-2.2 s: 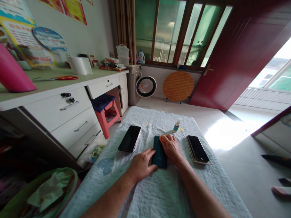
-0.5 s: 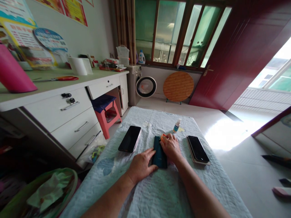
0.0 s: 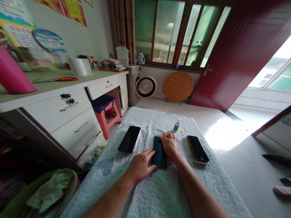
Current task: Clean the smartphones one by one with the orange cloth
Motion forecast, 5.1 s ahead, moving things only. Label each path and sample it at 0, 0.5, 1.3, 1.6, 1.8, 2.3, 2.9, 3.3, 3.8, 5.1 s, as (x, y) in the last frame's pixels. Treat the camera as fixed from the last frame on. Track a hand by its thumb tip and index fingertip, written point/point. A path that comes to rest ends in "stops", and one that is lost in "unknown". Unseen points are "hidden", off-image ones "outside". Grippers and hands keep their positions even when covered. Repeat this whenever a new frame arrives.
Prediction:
orange cloth: (164, 137) (162, 136) (155, 138) (155, 144) (156, 146) (162, 140) (161, 143) (163, 140) (167, 141) (161, 142)
right hand: (162, 138)/(162, 140) (159, 139)/(159, 140) (154, 143)/(153, 144) (154, 150)/(153, 151) (156, 151)/(154, 151) (160, 146)/(160, 142) (161, 148)/(159, 148) (162, 144)/(161, 143) (166, 144)/(165, 146) (161, 146)/(160, 148)

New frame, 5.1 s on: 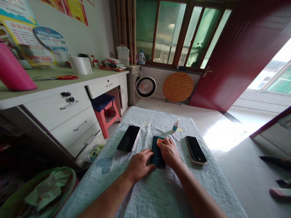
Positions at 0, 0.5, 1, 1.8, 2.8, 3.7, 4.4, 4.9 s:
orange cloth: (160, 142) (156, 143) (164, 138) (156, 135) (167, 158) (162, 155) (161, 143) (154, 160)
left hand: (154, 166)/(156, 154) (154, 166)/(156, 155) (154, 166)/(156, 155) (156, 167)/(157, 154) (156, 166)/(156, 155) (158, 167)/(156, 154) (154, 166)/(156, 150) (154, 164)/(154, 146)
right hand: (160, 146)/(158, 148) (156, 147)/(154, 148) (163, 140)/(162, 142) (157, 136)/(156, 138) (166, 152)/(167, 160) (162, 154)/(162, 161) (161, 146)/(159, 148) (156, 159)/(152, 165)

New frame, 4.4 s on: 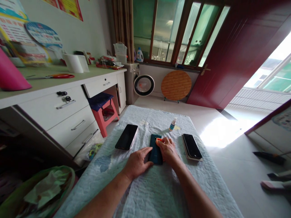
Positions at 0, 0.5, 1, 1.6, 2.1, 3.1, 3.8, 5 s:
orange cloth: (159, 141) (151, 157) (159, 147) (152, 160) (160, 152) (155, 163) (159, 152) (159, 141)
left hand: (151, 163)/(154, 148) (152, 161)/(152, 144) (151, 163)/(153, 147) (147, 164)/(154, 154) (149, 164)/(155, 154) (146, 159)/(155, 155) (149, 162)/(155, 155) unknown
right hand: (158, 144)/(156, 146) (153, 157)/(149, 162) (157, 150)/(155, 152) (155, 160)/(151, 166) (164, 153)/(159, 156) (156, 165)/(151, 169) (162, 153)/(157, 156) (160, 144)/(158, 145)

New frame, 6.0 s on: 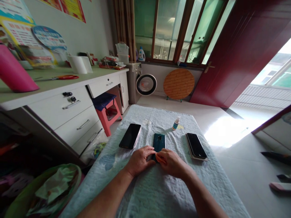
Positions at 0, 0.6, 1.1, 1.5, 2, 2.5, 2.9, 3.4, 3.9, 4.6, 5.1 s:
orange cloth: (160, 158) (174, 163) (177, 156) (176, 156) (179, 148) stops
teal-backed smartphone: (159, 148) (159, 149) (159, 148) (159, 149) (159, 148) (158, 147) (159, 146) (161, 145) (167, 145) (161, 146) (159, 146)
left hand: (156, 162)/(157, 154) (155, 163)/(156, 153) (154, 162)/(156, 154) (153, 162)/(156, 153) (154, 154)/(155, 148) (150, 147)/(151, 142) (150, 146)/(151, 141) (152, 149)/(155, 142) (158, 156)/(161, 147) (153, 149)/(153, 140) (153, 148)/(153, 140)
right hand: (162, 162)/(161, 164) (169, 152)/(168, 154) (176, 144)/(176, 144) (175, 144)/(176, 145) (161, 150)/(163, 149) (154, 153)/(160, 148) (153, 153)/(160, 150) (159, 153)/(161, 150) (173, 148)/(169, 145) (168, 149)/(165, 144) (155, 152)/(163, 143)

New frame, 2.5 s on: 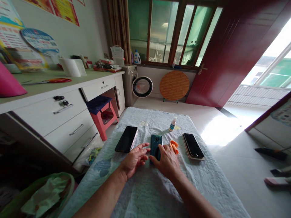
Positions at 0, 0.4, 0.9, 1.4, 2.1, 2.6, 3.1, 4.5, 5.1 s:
teal-backed smartphone: (156, 149) (157, 148) (158, 146) (165, 147) (158, 148) (156, 148) (157, 148) (192, 144) (191, 144)
left hand: (147, 150)/(148, 145) (148, 149)/(148, 143) (150, 151)/(152, 144) (156, 158)/(159, 149) (150, 151)/(150, 142) (150, 150)/(150, 142) (148, 148)/(148, 141) (148, 148)/(148, 142) (144, 148)/(144, 141)
right hand: (151, 155)/(158, 150) (151, 156)/(158, 152) (157, 155)/(159, 152) (170, 149)/(167, 146) (166, 150)/(162, 146) (153, 154)/(161, 145) (156, 155)/(161, 144) (190, 148)/(196, 138) (189, 145)/(197, 137)

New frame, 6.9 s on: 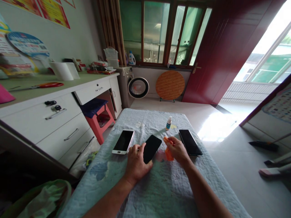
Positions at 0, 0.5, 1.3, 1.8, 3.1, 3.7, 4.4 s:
orange cloth: (169, 150) (162, 149) (151, 152) (159, 141) (155, 137) (148, 147) (151, 142)
black smartphone: (151, 149) (150, 152) (152, 154) (154, 153) stops
left hand: (150, 158)/(146, 143) (154, 169)/(149, 147) (154, 171)/(152, 149) (152, 168)/(152, 153) (154, 168)/(155, 154) (156, 169)/(155, 157) (157, 168)/(155, 157)
right hand: (165, 140)/(166, 143) (158, 143)/(160, 144) (154, 154)/(150, 159) (161, 143)/(157, 144) (157, 137)/(154, 139) (152, 147)/(148, 153) (155, 145)/(149, 148)

